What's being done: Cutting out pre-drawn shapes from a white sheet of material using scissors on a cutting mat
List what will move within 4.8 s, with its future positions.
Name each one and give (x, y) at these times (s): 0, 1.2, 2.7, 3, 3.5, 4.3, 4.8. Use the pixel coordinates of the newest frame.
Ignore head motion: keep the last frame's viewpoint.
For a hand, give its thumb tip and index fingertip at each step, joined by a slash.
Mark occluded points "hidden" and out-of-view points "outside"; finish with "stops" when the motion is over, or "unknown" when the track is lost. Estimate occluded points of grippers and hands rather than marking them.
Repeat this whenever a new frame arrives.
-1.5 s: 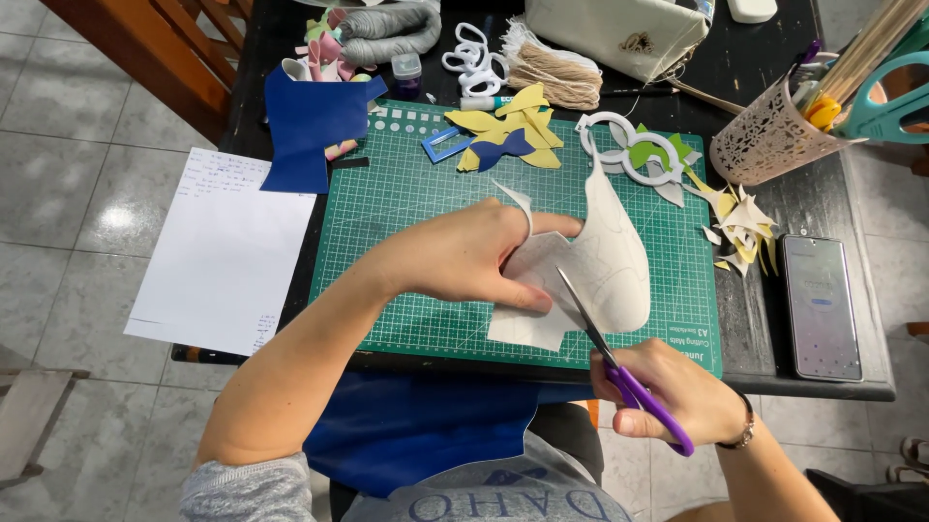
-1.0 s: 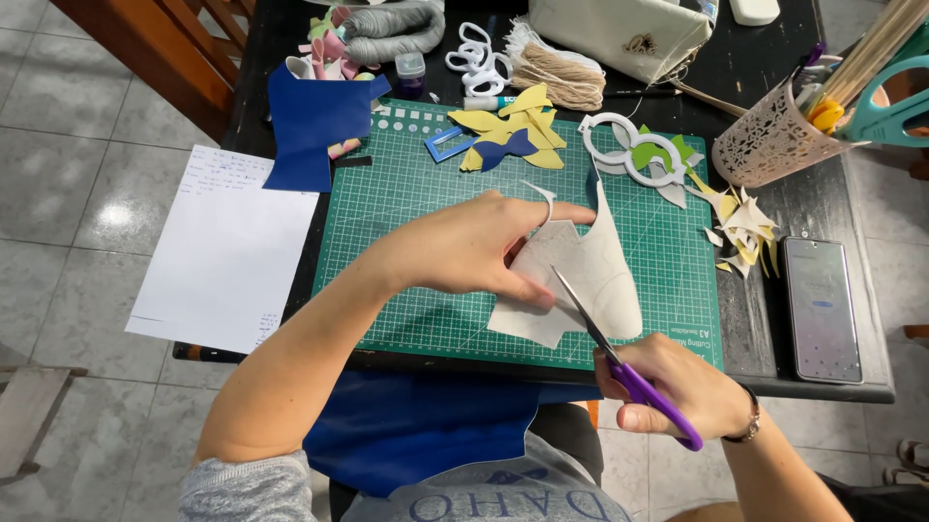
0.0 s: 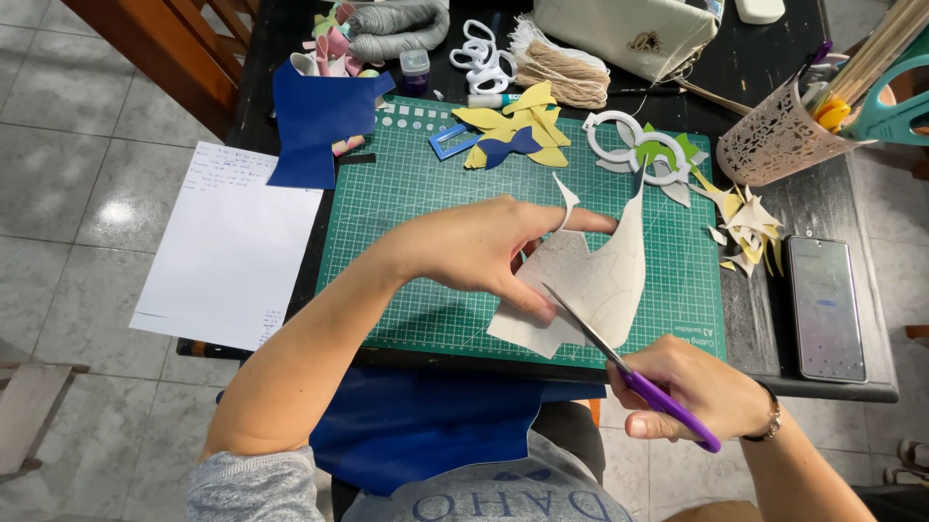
purple-handled scissors: (624, 368) (615, 365) (588, 376) (588, 377) (594, 387) (600, 385) (601, 380)
large white sheet with drawn shapes: (592, 281) (590, 285) (603, 268) (606, 266) (608, 289) (604, 267) (591, 259)
left hand: (551, 323)/(616, 233) (549, 332)/(625, 230) (580, 336)/(583, 222) (583, 335)/(583, 222) (581, 275)/(589, 267) (573, 304)/(563, 318) (574, 316)/(575, 324)
right hand: (628, 431)/(648, 408) (621, 423)/(638, 402) (567, 412)/(567, 413) (565, 412)/(566, 415) (573, 420)/(583, 416) (594, 419)/(574, 404) (599, 415)/(568, 402)

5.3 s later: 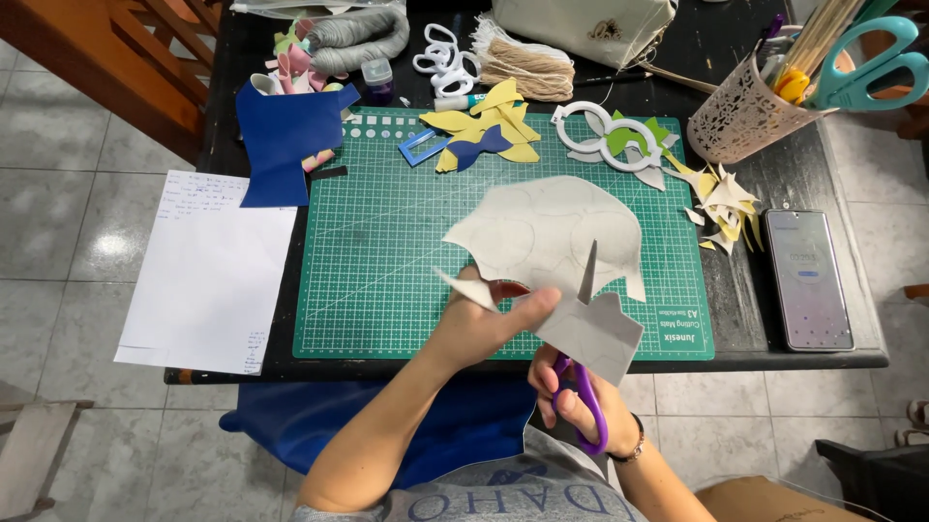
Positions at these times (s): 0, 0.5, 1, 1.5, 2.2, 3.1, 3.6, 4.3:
purple-handled scissors: (575, 368) (583, 379) (582, 384) (588, 311) (589, 326) (567, 355) (557, 359) (583, 351)
large white sheet with drawn shapes: (556, 249) (548, 240) (545, 239) (550, 234) (556, 241) (619, 246) (548, 257) (577, 257)
left hand: (553, 295)/(544, 264) (561, 306)/(532, 292) (555, 303)/(537, 271) (560, 314)/(540, 301) (555, 315)/(538, 283) (557, 298)/(551, 290) (514, 253)/(506, 258) (510, 258)/(526, 239)
right hand: (562, 399)/(552, 390) (573, 401)/(554, 389) (564, 398)/(555, 394) (574, 397)/(556, 386) (582, 405)/(581, 409) (530, 381)/(547, 384) (553, 409)/(543, 409) (579, 401)/(592, 399)

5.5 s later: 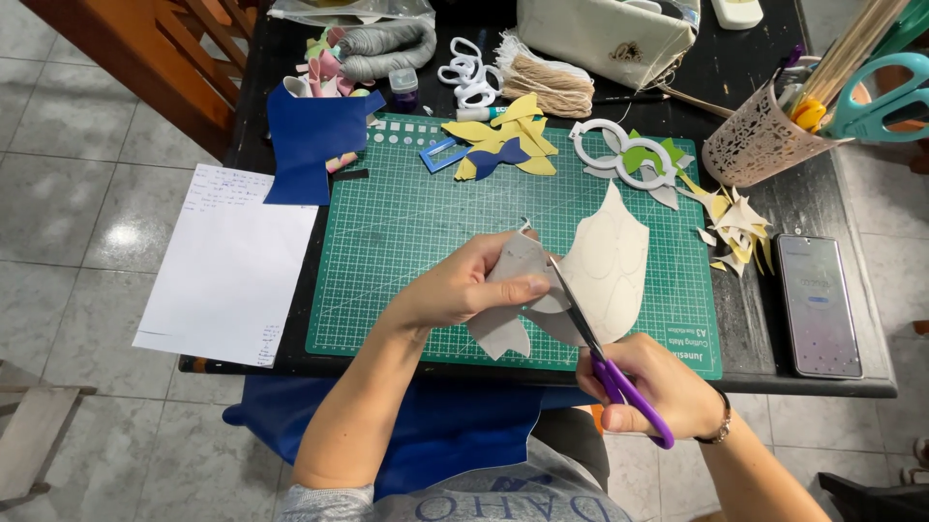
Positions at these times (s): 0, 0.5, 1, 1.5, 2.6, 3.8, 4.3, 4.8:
purple-handled scissors: (599, 360) (599, 357) (601, 358) (577, 361) (575, 360) (582, 345) (590, 311) (630, 259)
large white sheet with drawn shapes: (599, 276) (589, 274) (599, 274) (619, 272) (628, 277) (600, 283) (539, 308) (539, 308)
small white cut-out piece: hidden hidden hidden hidden hidden hidden (489, 282) (562, 268)
left hand: (542, 284)/(557, 277) (538, 282)/(554, 277) (540, 282)/(556, 278) (559, 298)/(543, 309) (560, 298)/(547, 317) (536, 291)/(517, 294) (517, 288)/(507, 280) (511, 248)/(540, 253)
right hand: (609, 422)/(610, 399) (599, 418)/(611, 399) (598, 419)/(611, 403) (565, 415)/(550, 408) (551, 397)/(552, 436) (582, 388)/(585, 397) (556, 341)/(562, 352) (578, 279)/(576, 287)

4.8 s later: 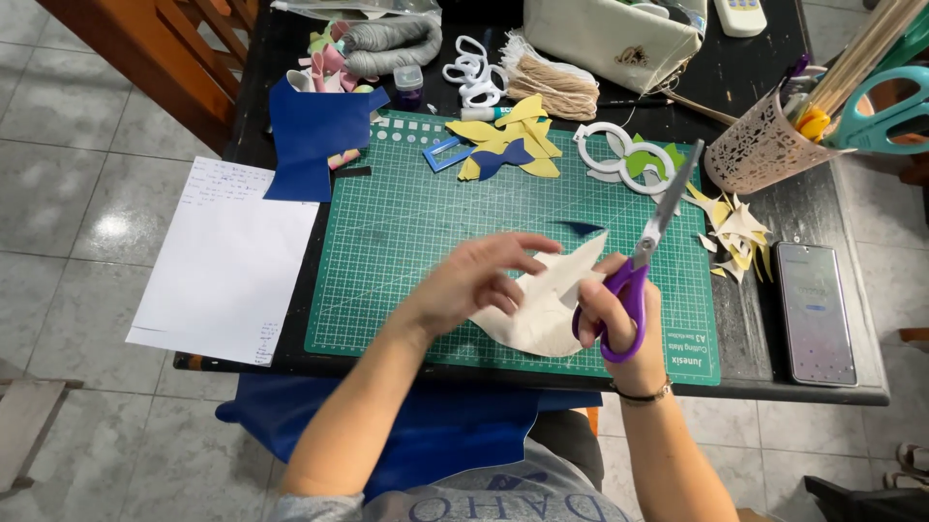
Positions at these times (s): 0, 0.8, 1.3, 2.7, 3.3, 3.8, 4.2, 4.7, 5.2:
purple-handled scissors: (637, 264) (578, 361) (581, 344) (607, 366) (592, 340) (588, 343) (590, 341) (589, 343) (620, 355)
small white cut-out piece: (569, 271) (528, 222) (539, 242) (550, 249) (559, 290) (555, 294) (550, 291) (546, 284) (547, 264)
left hand: (518, 250)/(546, 256) (552, 251)/(519, 275) (567, 272)/(562, 297) (579, 287)/(560, 301) (591, 304)/(580, 296) (584, 301)/(577, 301) (578, 294)/(565, 330) (582, 287)/(580, 281) (578, 294)/(567, 304)
right hand: (585, 283)/(582, 291) (568, 415)/(561, 406) (567, 393)/(555, 380) (588, 415)/(599, 408) (563, 384)/(535, 336) (561, 386)/(543, 356) (560, 379)/(546, 392) (557, 382)/(557, 387) (622, 413)/(614, 396)

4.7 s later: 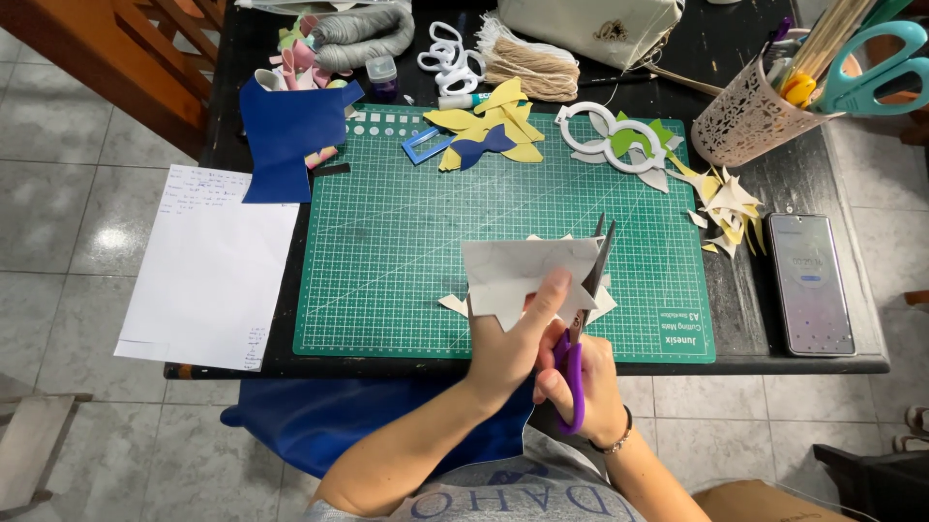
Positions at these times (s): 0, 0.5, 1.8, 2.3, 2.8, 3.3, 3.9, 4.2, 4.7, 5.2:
purple-handled scissors: (575, 332) (605, 343) (613, 352) (587, 338) (585, 340) (608, 319) (639, 277) (629, 291) (555, 337) (556, 332)
small white cut-out piece: (525, 276) (525, 255) (525, 256) (541, 277) (539, 279) (526, 258) (556, 249) (545, 234) (557, 229) (560, 231)
left hand: (561, 276)/(561, 270) (556, 285)/(547, 295) (559, 295)/(560, 282) (573, 296)/(575, 291) (571, 297)/(573, 289) (550, 276)/(556, 277) (538, 290)/(528, 262) (545, 272)/(536, 271) (548, 272)/(550, 270) (551, 277)/(545, 282)
right hand: (542, 375)/(547, 378) (607, 403)/(604, 384) (606, 412)/(620, 396) (571, 398)/(554, 385) (562, 391)/(557, 388) (576, 343)/(571, 365) (564, 292)/(602, 314) (578, 311)/(587, 327) (530, 382)/(534, 368) (526, 376)/(538, 364)

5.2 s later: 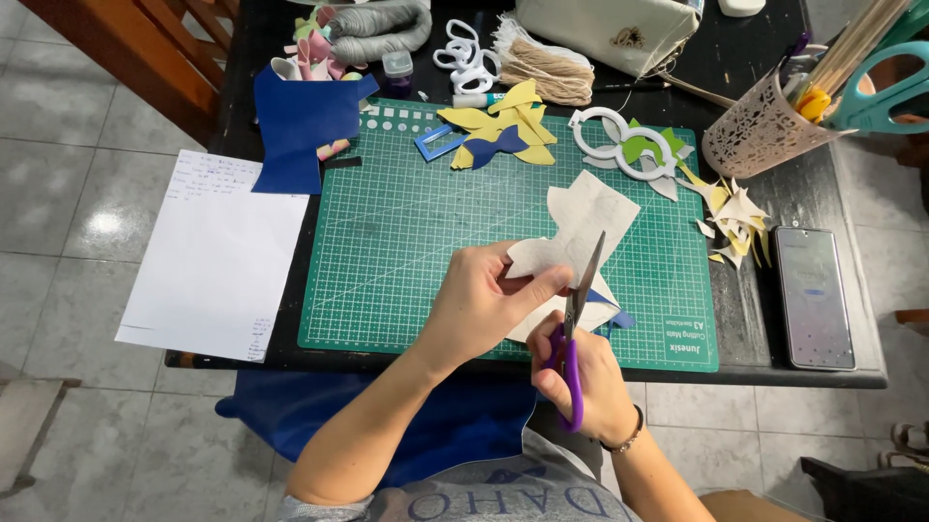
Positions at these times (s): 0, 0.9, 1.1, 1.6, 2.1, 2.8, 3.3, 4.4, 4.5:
purple-handled scissors: (568, 334) (588, 339) (592, 341) (596, 340) (603, 348) (596, 342) (573, 336) (591, 339) (593, 339)
small white cut-out piece: (578, 232) (596, 254) (594, 256) (610, 269) (614, 275) (603, 275) (587, 272) (600, 276) (600, 278)
left hand: (567, 277)/(560, 283) (578, 298)/(525, 311) (576, 302)/(536, 317) (578, 297)/(558, 316) (577, 299)/(563, 318) (572, 289)/(575, 291) (564, 294)/(562, 299) (589, 288)/(581, 292) (588, 292)/(583, 297)
right hand: (538, 375)/(546, 365) (573, 393)/(577, 381) (576, 395)/(587, 384) (585, 400)/(590, 383) (591, 401)/(600, 386) (585, 399)/(591, 384) (553, 388)/(547, 379) (579, 387)/(561, 373) (579, 390)/(563, 373)

